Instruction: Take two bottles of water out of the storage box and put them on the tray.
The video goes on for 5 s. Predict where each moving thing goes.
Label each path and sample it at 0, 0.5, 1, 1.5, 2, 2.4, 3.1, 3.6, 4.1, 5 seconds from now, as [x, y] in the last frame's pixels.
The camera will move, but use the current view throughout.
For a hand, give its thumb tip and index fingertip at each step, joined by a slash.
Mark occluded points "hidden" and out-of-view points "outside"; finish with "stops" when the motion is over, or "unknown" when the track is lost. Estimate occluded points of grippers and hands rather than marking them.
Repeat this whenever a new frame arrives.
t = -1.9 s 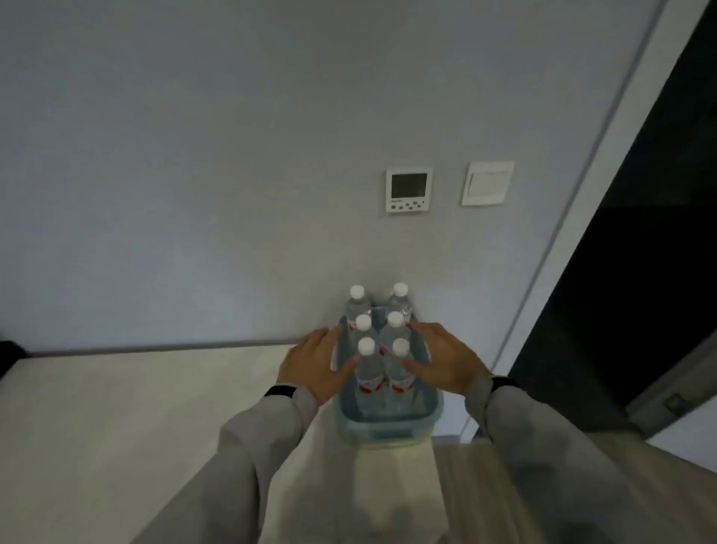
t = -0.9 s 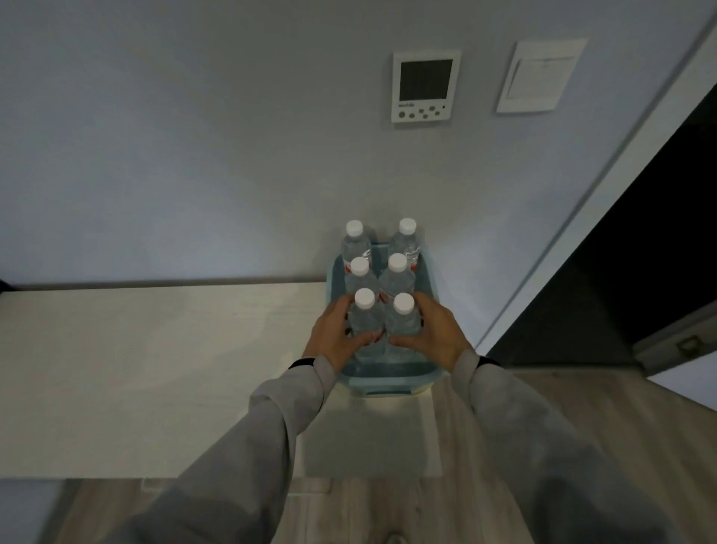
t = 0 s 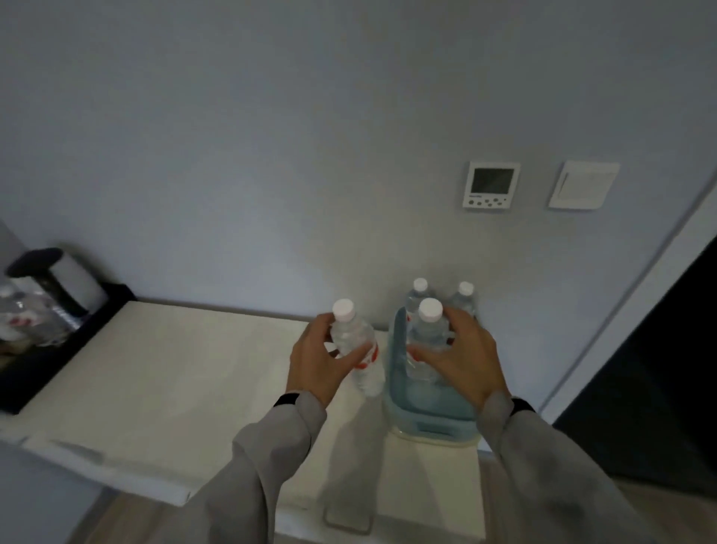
clear water bottle with red label: [356, 345] [15, 427] outside outside outside outside outside outside outside outside
clear water bottle with red label: [426, 342] [100, 399] outside outside outside outside outside stops
left hand: [371, 349]/[346, 321] [57, 417]/[31, 392] outside outside outside outside outside outside outside outside
right hand: [408, 347]/[429, 310] [104, 406]/[138, 355] outside outside outside outside outside/[3, 314] outside outside outside/[3, 314]

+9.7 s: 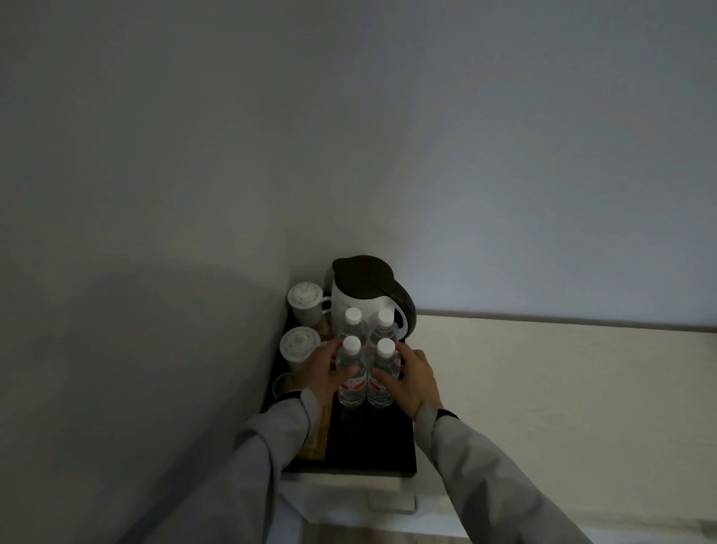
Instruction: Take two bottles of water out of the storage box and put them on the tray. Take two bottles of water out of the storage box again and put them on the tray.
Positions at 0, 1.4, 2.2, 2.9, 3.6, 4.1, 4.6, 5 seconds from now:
left hand: [357, 366]/[350, 342] [363, 331]/[352, 305] [560, 253]/[542, 152] outside outside outside outside outside
right hand: [374, 371]/[386, 344] [385, 342]/[399, 314] [661, 254]/[712, 161] outside outside outside outside outside

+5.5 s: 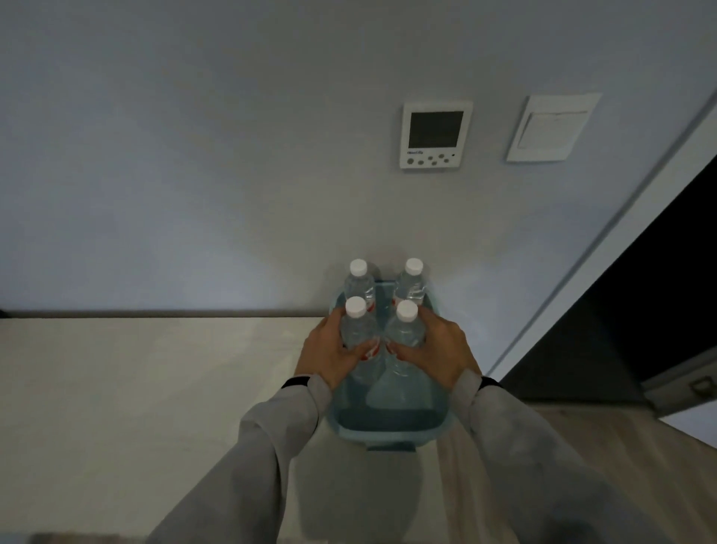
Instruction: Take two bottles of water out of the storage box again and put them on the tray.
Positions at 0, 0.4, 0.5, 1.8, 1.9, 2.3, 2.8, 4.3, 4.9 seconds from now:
clear water bottle with red label: [361, 335] [310, 323] [265, 329] outside outside outside outside outside outside
clear water bottle with red label: [404, 338] [379, 312] [343, 318] outside outside outside outside outside outside
left hand: [378, 342]/[354, 315] [330, 327]/[297, 300] [282, 336]/[247, 309] outside outside outside outside outside outside
right hand: [386, 344]/[403, 307] [355, 327]/[375, 277] [314, 339]/[334, 282] outside outside outside outside outside outside

